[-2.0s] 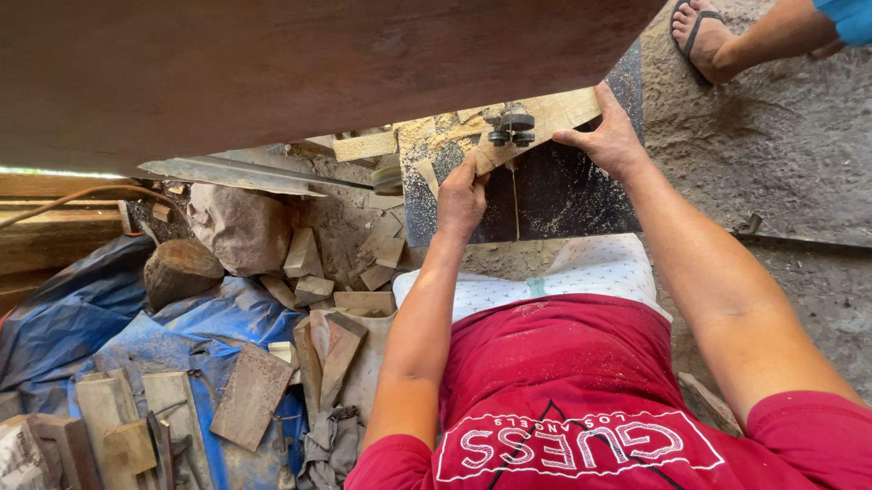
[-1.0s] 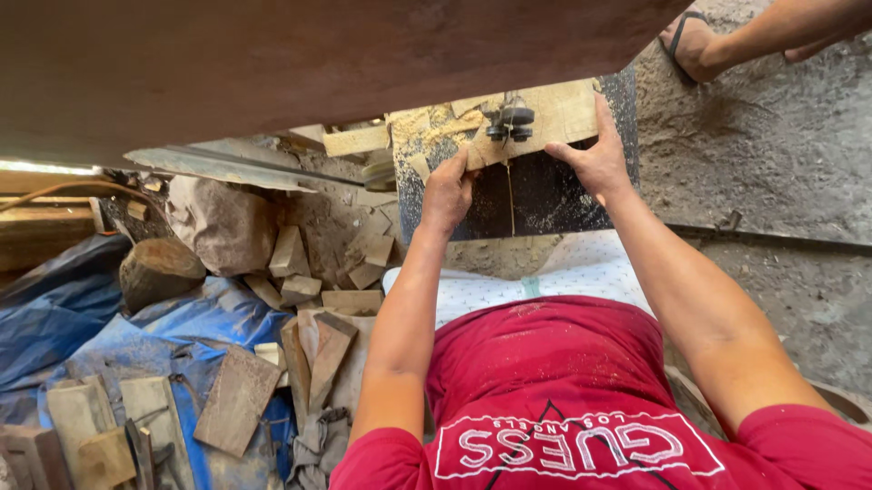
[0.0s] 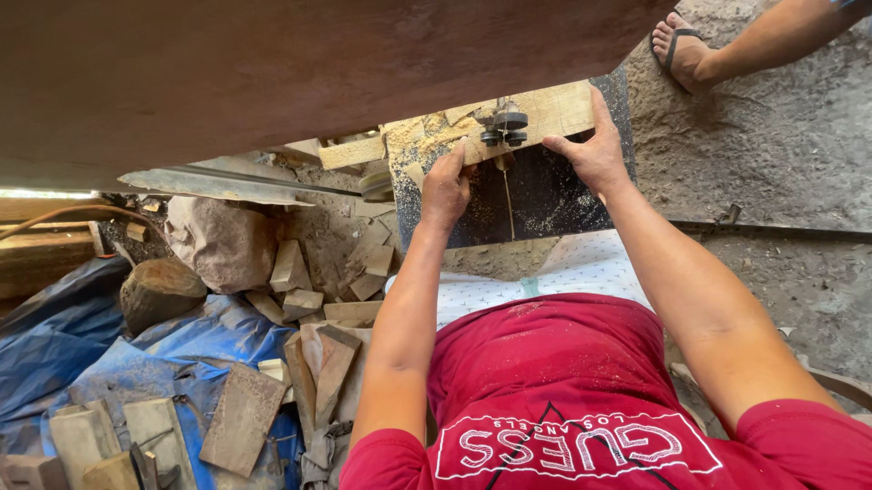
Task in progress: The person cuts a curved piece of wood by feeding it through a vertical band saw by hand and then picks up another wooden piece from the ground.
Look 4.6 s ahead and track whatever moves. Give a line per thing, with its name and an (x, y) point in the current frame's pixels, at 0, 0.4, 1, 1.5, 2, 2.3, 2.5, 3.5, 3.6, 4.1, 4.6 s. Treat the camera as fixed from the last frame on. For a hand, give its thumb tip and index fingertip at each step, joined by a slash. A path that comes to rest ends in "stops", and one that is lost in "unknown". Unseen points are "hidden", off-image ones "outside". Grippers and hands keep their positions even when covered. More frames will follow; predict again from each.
pale wooden board with a curved edge: (537, 117) (552, 89) (548, 58) (551, 204) (552, 221) (528, 225) (524, 228) (523, 218) (525, 209) (523, 182) (517, 171)
left hand: (465, 169)/(467, 137) (439, 107)/(445, 93) (369, 326)/(363, 320) (450, 268)/(445, 261) (498, 242)/(498, 239) (520, 257)/(511, 249) (515, 254)/(504, 246) (505, 259)/(495, 235) (506, 245)/(497, 226) (507, 218)/(493, 208) (504, 211)/(494, 203)
right hand: (544, 140)/(587, 83) (556, 97)/(580, 65) (514, 42)/outside (545, 169)/(584, 133) (568, 183)/(590, 168) (560, 211)/(587, 206) (551, 265)/(560, 188) (556, 254)/(556, 188) (554, 236)/(553, 174) (556, 203)/(540, 144) (552, 199)/(541, 137)

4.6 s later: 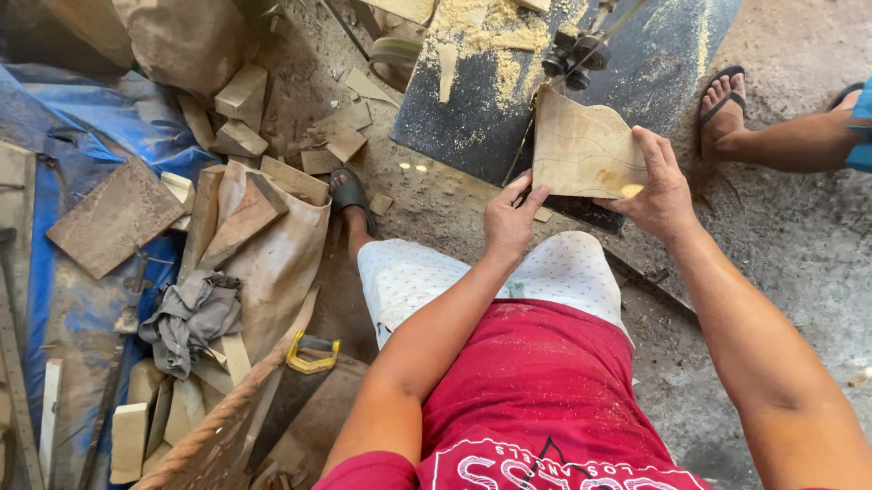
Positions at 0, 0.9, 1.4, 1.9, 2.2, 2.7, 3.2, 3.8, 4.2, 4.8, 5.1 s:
pale wooden board with a curved edge: (585, 150) (588, 144) (593, 141) (594, 143) (593, 143) (596, 145) (599, 143) (596, 133) (597, 131) (601, 143) (583, 146)
left hand: (547, 187)/(534, 170) (550, 191)/(539, 167) (553, 191)/(541, 167) (554, 190)/(544, 166) (554, 188)/(544, 164) (553, 191)/(541, 168) (556, 185)/(542, 164) (558, 178)/(541, 157) (556, 170)/(541, 150) (559, 184)/(545, 169) (547, 195)/(534, 182)
right hand: (597, 200)/(635, 128) (602, 195)/(640, 119) (603, 195)/(643, 121) (602, 194)/(643, 119) (604, 193)/(645, 119) (608, 193)/(649, 119) (614, 191)/(648, 112) (612, 181)/(647, 98) (609, 179)/(650, 97) (612, 190)/(656, 117) (602, 201)/(641, 130)

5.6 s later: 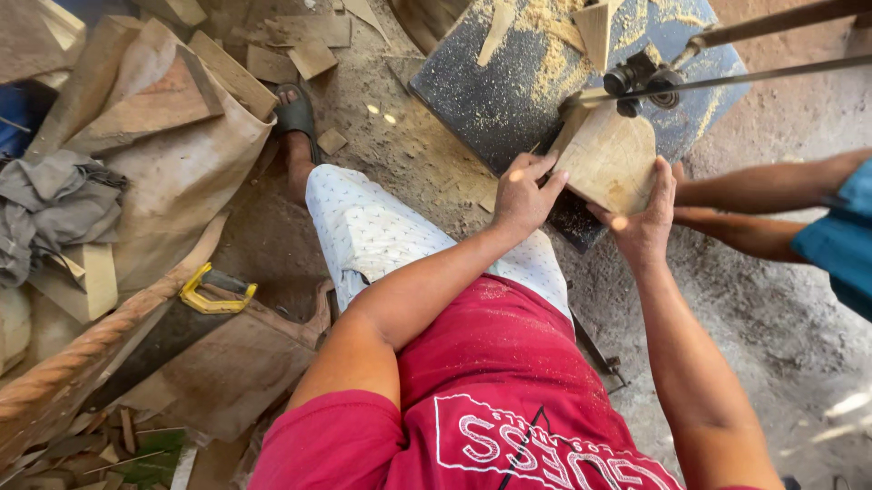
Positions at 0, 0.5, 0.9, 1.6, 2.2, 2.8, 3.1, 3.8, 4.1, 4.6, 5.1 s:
pale wooden board with a curved edge: (608, 159) (608, 161) (610, 155) (579, 209) (577, 168) (589, 158) (594, 159) (599, 155) stops
left hand: (565, 174)/(554, 154) (564, 172)/(555, 151) (568, 161)/(559, 141) (565, 238)/(540, 204) (539, 242)/(541, 166) (550, 228)/(548, 148) (550, 223)/(551, 147) (557, 220)/(559, 143) (559, 219)/(562, 142) (563, 222)/(565, 145) (564, 221)/(570, 145)
right hand: (588, 208)/(660, 162) (582, 208)/(654, 165) (584, 204)/(658, 162) (554, 253)/(613, 241) (574, 221)/(571, 199) (582, 207)/(605, 185) (599, 198)/(626, 176) (604, 193)/(626, 170) stops

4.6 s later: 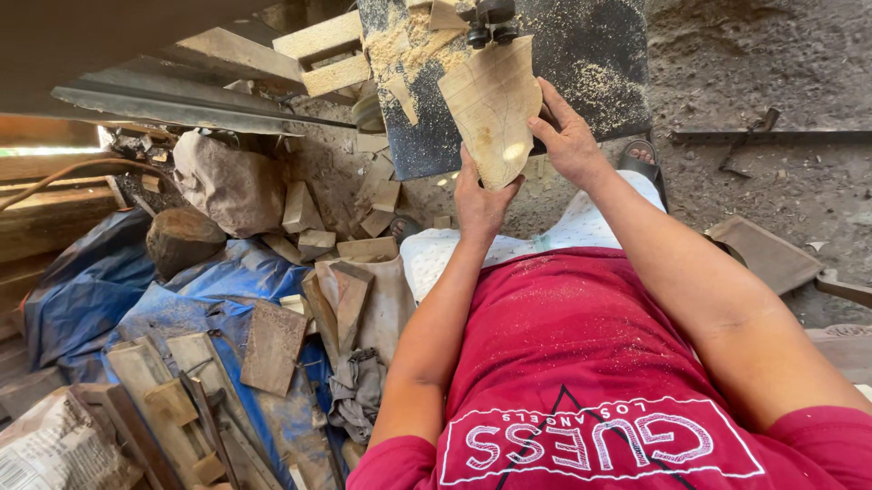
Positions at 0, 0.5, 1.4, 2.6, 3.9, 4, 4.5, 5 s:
pale wooden board with a curved edge: (493, 109) (494, 108) (495, 103) (516, 104) (518, 101) (518, 100) (516, 96) (513, 90)
left hand: (522, 179)/(460, 141) (522, 178)/(461, 137) (524, 175)/(463, 134) (529, 182)/(473, 135) (527, 176)/(471, 128) (528, 175)/(472, 126) (528, 167)/(471, 121) (529, 167)/(466, 121)
right hand: (531, 123)/(536, 80) (531, 122)/(536, 79) (535, 116)/(541, 73) (549, 125)/(559, 79) (550, 119)/(563, 74) (550, 118)/(564, 73) (549, 113)/(561, 66) (543, 105)/(549, 57)

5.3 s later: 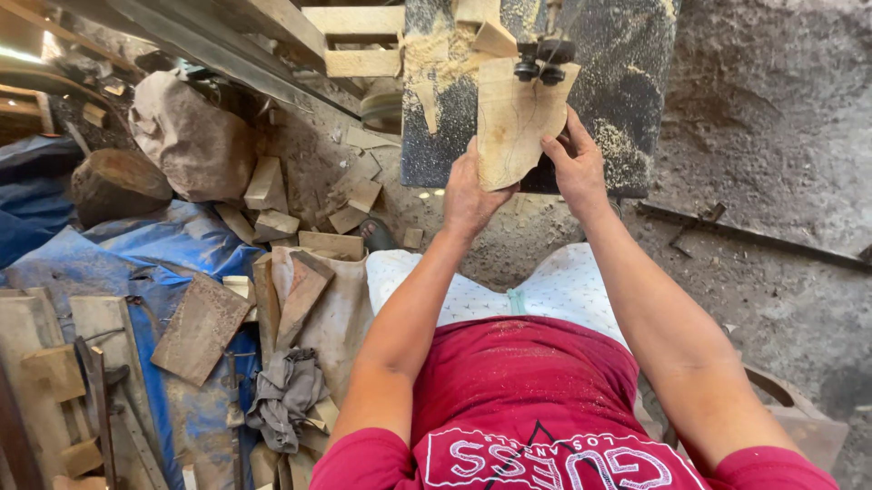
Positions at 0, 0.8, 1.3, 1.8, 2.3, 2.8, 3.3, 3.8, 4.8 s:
pale wooden board with a curved edge: (520, 120) (516, 123) (492, 146) (455, 119) (452, 112) (452, 124) (451, 121) stops
left hand: (519, 188)/(473, 132) (530, 190)/(474, 150) (491, 214)/(444, 169) (440, 183)/(406, 132) (433, 168)/(401, 113) (444, 183)/(403, 135) (439, 180)/(403, 131) (435, 175)/(402, 117) (444, 175)/(400, 125)
right hand: (543, 141)/(558, 100) (547, 136)/(557, 95) (518, 165)/(533, 125) (496, 134)/(512, 107) (492, 118)/(513, 95) (493, 120)/(509, 97) (491, 120)/(504, 96) (496, 118)/(510, 96) (492, 107)/(501, 83)

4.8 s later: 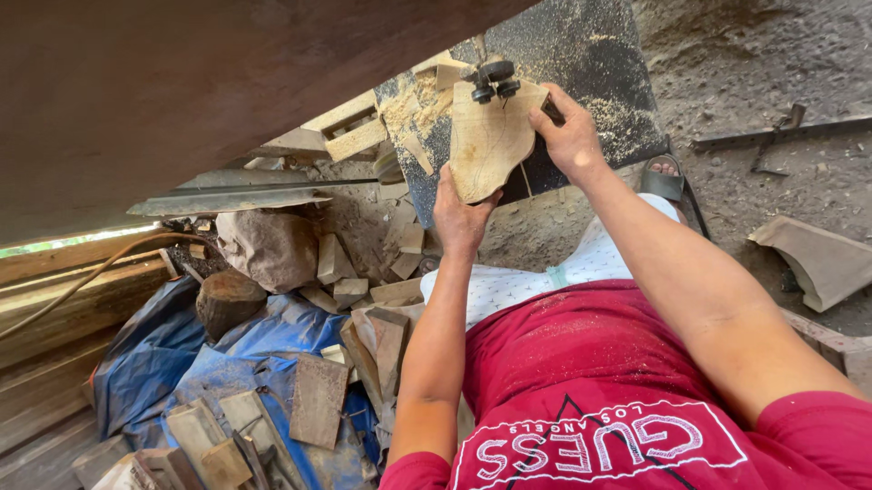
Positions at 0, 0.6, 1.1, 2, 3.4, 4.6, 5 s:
pale wooden board with a curved edge: (492, 136) (488, 134) (494, 125) (486, 119) (500, 114) (484, 116) (480, 116)
left hand: (502, 193)/(448, 161) (502, 189)/(451, 157) (485, 199)/(453, 152) (492, 188)/(452, 154) (498, 185)/(463, 144) (500, 178)/(456, 154) (502, 175)/(455, 154)
right hand: (530, 115)/(532, 91) (526, 109)/(526, 86) (524, 145)/(538, 110) (520, 123)/(523, 86) (533, 122)/(538, 84) (517, 108)/(512, 75) (514, 101)/(507, 69)

